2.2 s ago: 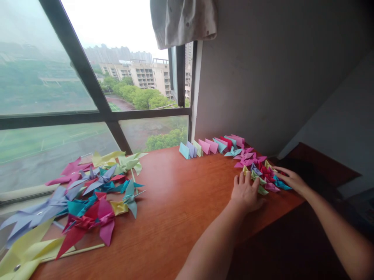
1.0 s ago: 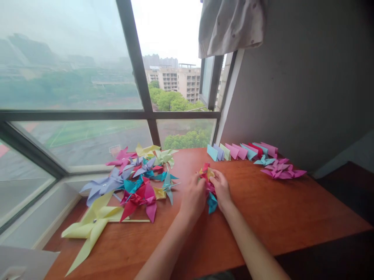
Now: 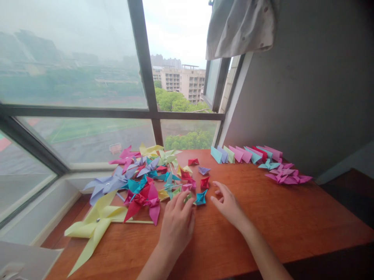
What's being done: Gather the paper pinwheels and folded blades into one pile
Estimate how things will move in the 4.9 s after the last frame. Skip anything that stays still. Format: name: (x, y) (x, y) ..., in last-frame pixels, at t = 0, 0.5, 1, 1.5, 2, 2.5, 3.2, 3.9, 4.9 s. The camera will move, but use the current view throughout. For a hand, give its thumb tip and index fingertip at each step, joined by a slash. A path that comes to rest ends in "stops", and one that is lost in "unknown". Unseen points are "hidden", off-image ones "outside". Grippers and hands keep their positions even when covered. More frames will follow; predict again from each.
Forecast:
bunch of small colorful origami boats: (196, 181) (196, 181) (196, 181) (196, 181) (194, 182) (183, 183) (186, 179) (184, 183) (184, 183)
light green origami boat: (188, 198) (187, 201) (189, 207) (191, 208) (178, 213) (174, 214) (167, 214) stops
left hand: (189, 211)/(196, 201) (181, 221)/(188, 213) (187, 216)/(187, 205) (187, 218)/(190, 208) (170, 215)/(175, 211) (180, 217)/(187, 210) (190, 180)/(184, 171) (182, 165)/(183, 164) (237, 200)/(240, 196)
right hand: (213, 197)/(212, 184) (209, 199)/(207, 184) (208, 198)/(206, 184) (208, 198)/(206, 185) (206, 193)/(202, 183) (196, 173)/(189, 169) (189, 166)/(186, 159) (269, 175)/(268, 170) (284, 165)/(282, 166)

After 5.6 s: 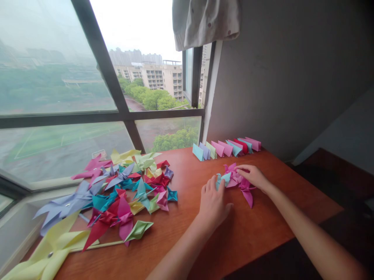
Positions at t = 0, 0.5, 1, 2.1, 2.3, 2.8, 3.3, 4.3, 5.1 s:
bunch of pink and blue paper cranes: (236, 179) (241, 180) (239, 177) (136, 169) (125, 184) (130, 190) (111, 199) stops
bunch of blue, purple and green paper planes: (204, 152) (204, 152) (204, 152) (204, 152) (204, 152) (204, 152) (204, 152) (204, 152) (148, 190)
left hand: (232, 207)/(225, 180) (232, 195)/(226, 173) (235, 183)/(233, 173) (128, 177)/(126, 166) (115, 194)/(115, 189) (142, 203)/(146, 196) (136, 198)/(134, 189) (129, 215)/(131, 206) (99, 262)/(103, 245)
right hand: (237, 170)/(234, 168) (256, 191)/(258, 171) (242, 184)/(245, 170) (146, 164)/(150, 156) (138, 172)/(139, 165) (149, 173)/(143, 166) (181, 170)/(178, 163) (209, 155)/(208, 158) (163, 188)/(160, 185)

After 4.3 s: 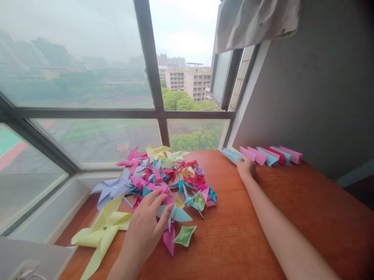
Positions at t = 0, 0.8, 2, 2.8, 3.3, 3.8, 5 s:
bunch of blue, purple and green paper planes: (233, 156) (184, 185) stops
bunch of two pink planes and one blue plane: (259, 156) (259, 156) (253, 156) (252, 159) (209, 154) (158, 168) (158, 168)
left hand: (170, 205)/(169, 197) (148, 242)/(151, 228) unknown
right hand: (239, 159)/(237, 162) (202, 185)/(198, 182) (250, 156)/(254, 153) (259, 159)/(258, 160) (216, 154)/(216, 154) (180, 153)/(180, 149) (277, 156)/(282, 154)

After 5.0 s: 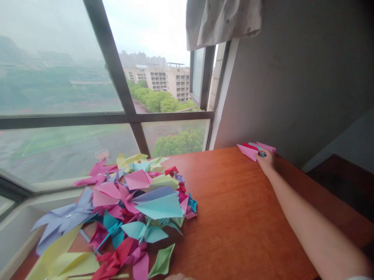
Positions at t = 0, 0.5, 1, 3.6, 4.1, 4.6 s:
bunch of pink, red and blue paper planes: (251, 150) (250, 150) (249, 174) (115, 226) stops
pink paper plane: (267, 148) (267, 148) (267, 148) (263, 151) (265, 159) (252, 174)
right hand: (255, 153)/(259, 151) (254, 154)/(254, 154) (257, 179)/(257, 177) (270, 155)/(268, 156) (275, 165)/(273, 163) (263, 179)/(263, 179)

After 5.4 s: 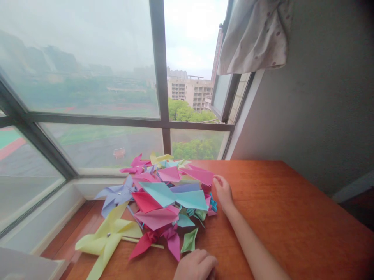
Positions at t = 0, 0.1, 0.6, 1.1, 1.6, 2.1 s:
bunch of pink, red and blue paper planes: (154, 204) (154, 204) (154, 204) (164, 204) (159, 203) (149, 208)
pink paper plane: (200, 174) (200, 174) (198, 172) (188, 166) (181, 168) (181, 168)
left hand: (205, 269)/(213, 273) (205, 269)/(214, 272) (181, 234)/(188, 219) (173, 199)/(169, 189) (165, 198)/(163, 192) (126, 213)/(122, 201)
right hand: (213, 179)/(212, 177) (217, 179)/(216, 178) (205, 178)/(206, 172) (202, 171)/(200, 167) (193, 165)/(189, 163) (212, 175)/(209, 170)

